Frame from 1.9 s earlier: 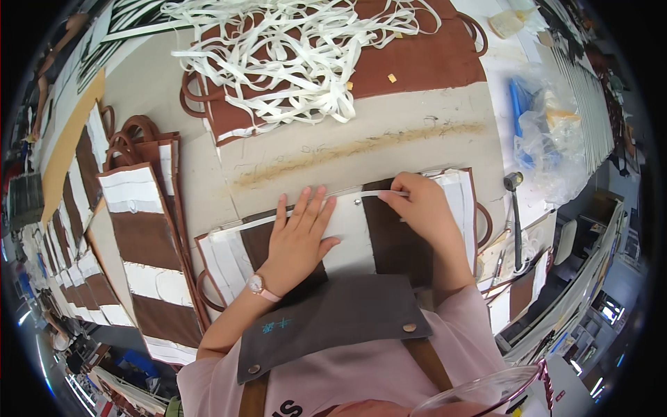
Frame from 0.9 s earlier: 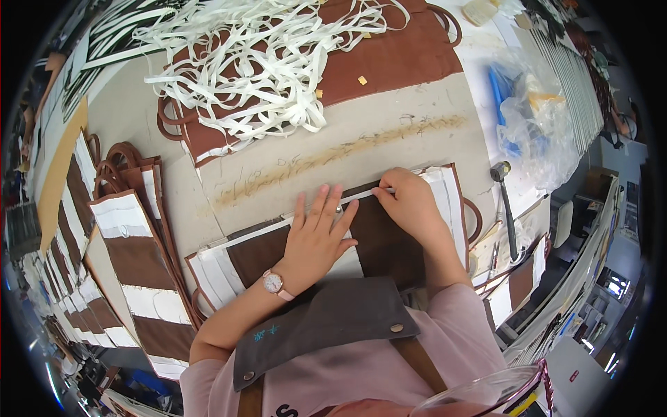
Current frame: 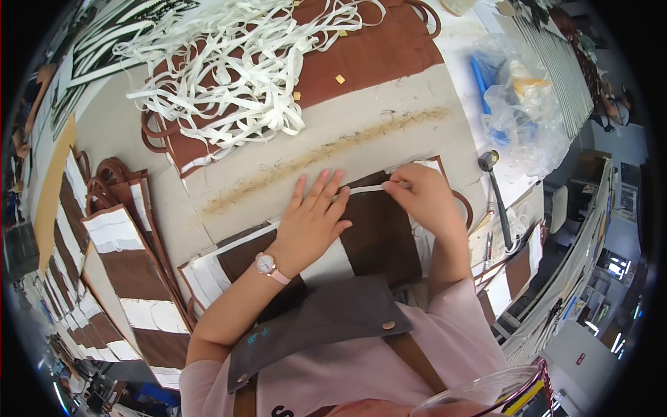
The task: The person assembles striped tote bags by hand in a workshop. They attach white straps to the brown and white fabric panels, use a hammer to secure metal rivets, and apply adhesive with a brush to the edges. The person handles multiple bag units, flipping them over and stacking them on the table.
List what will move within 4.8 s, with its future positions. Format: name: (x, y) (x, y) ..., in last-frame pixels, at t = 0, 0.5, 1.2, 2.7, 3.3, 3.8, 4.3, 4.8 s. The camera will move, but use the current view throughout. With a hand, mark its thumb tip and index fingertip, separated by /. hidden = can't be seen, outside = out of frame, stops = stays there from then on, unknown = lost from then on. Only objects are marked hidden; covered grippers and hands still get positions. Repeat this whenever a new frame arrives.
thin white strip: (307, 206) (310, 207) (302, 213) (302, 214) (304, 210) (299, 209) (290, 205) (306, 198)
left hand: (345, 225)/(345, 190) (348, 226)/(359, 191) (365, 230)/(378, 188) unknown
right hand: (386, 187)/(395, 186) (408, 173)/(419, 174) (408, 172)/(418, 174) (414, 188)/(413, 169) (406, 196)/(412, 177) (383, 202)/(400, 176) (390, 188)/(403, 163) (381, 190)/(399, 167)

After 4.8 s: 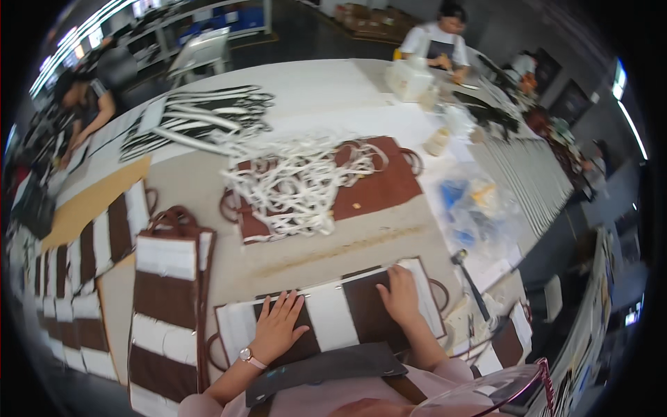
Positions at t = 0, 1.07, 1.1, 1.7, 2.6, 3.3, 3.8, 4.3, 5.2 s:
thin white strip: (323, 287) (311, 293) (308, 294) (300, 291) stops
brown and white striped tote bag panel: (331, 318) (320, 316) (318, 315) (303, 317) (303, 320) (300, 321) (300, 319) stops
left hand: (306, 329)/(299, 299) (266, 336)/(246, 312) (266, 336)/(247, 311) (262, 334)/(242, 310) (260, 339)/(241, 316) (254, 340)/(239, 313) (235, 329)/(231, 312) (240, 332)/(235, 313) (250, 337)/(241, 312)
right hand: (378, 287)/(391, 269) (278, 325)/(265, 312) (271, 326)/(257, 314) (261, 306)/(259, 299) (247, 312)/(240, 306) (245, 308)/(237, 304) (250, 317)/(238, 309) (249, 315)/(241, 306) (257, 313)/(248, 306)

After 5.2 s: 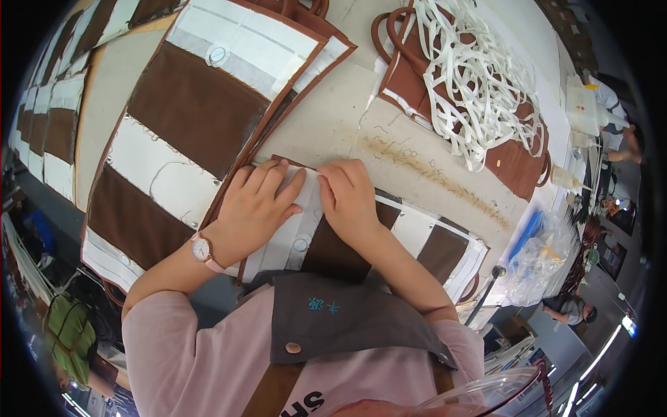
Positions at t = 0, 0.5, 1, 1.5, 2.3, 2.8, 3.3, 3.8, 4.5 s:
left hand: (294, 211)/(305, 174) (293, 210)/(312, 176) (292, 208)/(311, 175) (291, 204)/(299, 164) (283, 207)/(300, 170) (309, 219)/(322, 182) (308, 214)/(323, 180) (309, 212)/(319, 177) (318, 221)/(334, 189)
right hand: (323, 185)/(320, 171) (323, 173)/(323, 169) (327, 187)/(320, 175) (323, 197)/(319, 182) (315, 193)/(309, 174) (341, 183)/(341, 175) (335, 180)/(335, 173) (339, 192)/(330, 179) (349, 187)/(351, 178)

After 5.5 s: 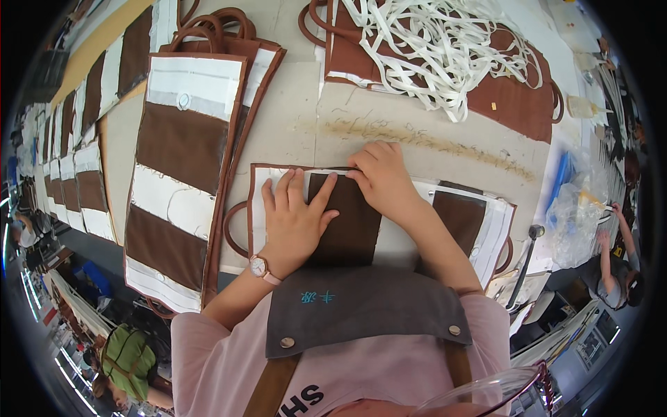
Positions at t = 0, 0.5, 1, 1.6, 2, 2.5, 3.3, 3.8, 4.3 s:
left hand: (331, 210)/(334, 176) (332, 210)/(333, 175) (328, 209)/(325, 176) (324, 210)/(314, 173) (317, 204)/(309, 169) (346, 219)/(351, 185) (352, 214)/(353, 179) (349, 216)/(342, 180) (324, 203)/(322, 169)
right hand: (352, 175)/(353, 167) (346, 173)/(342, 169) (348, 189)/(341, 178) (343, 196)/(337, 185) (334, 192)/(319, 172) (369, 181)/(368, 170) (371, 194)/(366, 185) (368, 190)/(363, 180) (365, 199)/(362, 187)

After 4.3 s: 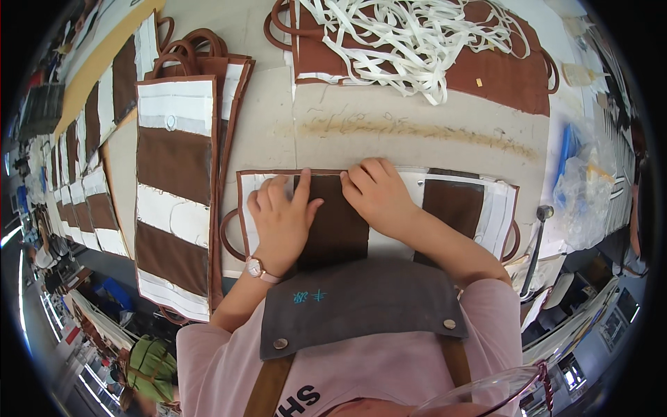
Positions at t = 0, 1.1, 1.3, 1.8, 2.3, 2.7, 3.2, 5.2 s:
left hand: (316, 202)/(308, 170) (356, 215)/(359, 179) (356, 215)/(358, 178) (352, 214)/(348, 178) (353, 212)/(349, 176) (316, 201)/(310, 169) (361, 213)/(358, 178) (368, 205)/(376, 176)
right hand: (355, 195)/(350, 183) (373, 186)/(369, 179) (377, 189)/(368, 179) (374, 194)/(369, 187) (370, 195)/(364, 183) (367, 192)/(362, 181) (381, 177)/(374, 169) (394, 186)/(388, 178)

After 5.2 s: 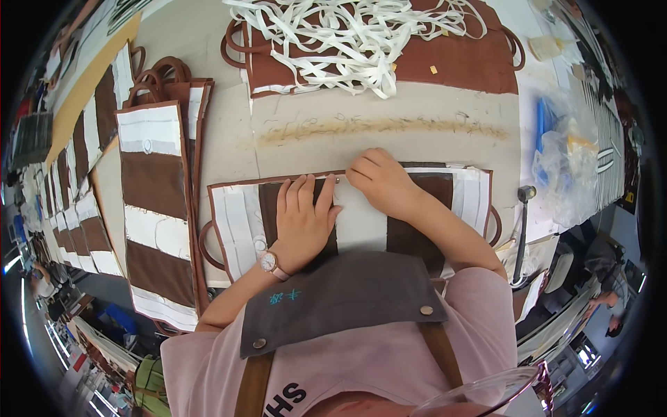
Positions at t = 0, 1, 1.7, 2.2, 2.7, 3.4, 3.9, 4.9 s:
left hand: (336, 206)/(338, 176) (350, 207)/(357, 178) (361, 206)/(372, 180) (367, 203)/(378, 176) (362, 199)/(375, 179) (382, 205)/(395, 177) (381, 203)/(396, 175) (370, 194)/(384, 173)
right hand: (360, 184)/(351, 177) (379, 178)/(373, 174) (393, 172)/(387, 163) (395, 178)/(386, 170) (403, 174)/(400, 162) (411, 166)/(408, 161) (405, 173)/(399, 166) (403, 190)/(393, 175)

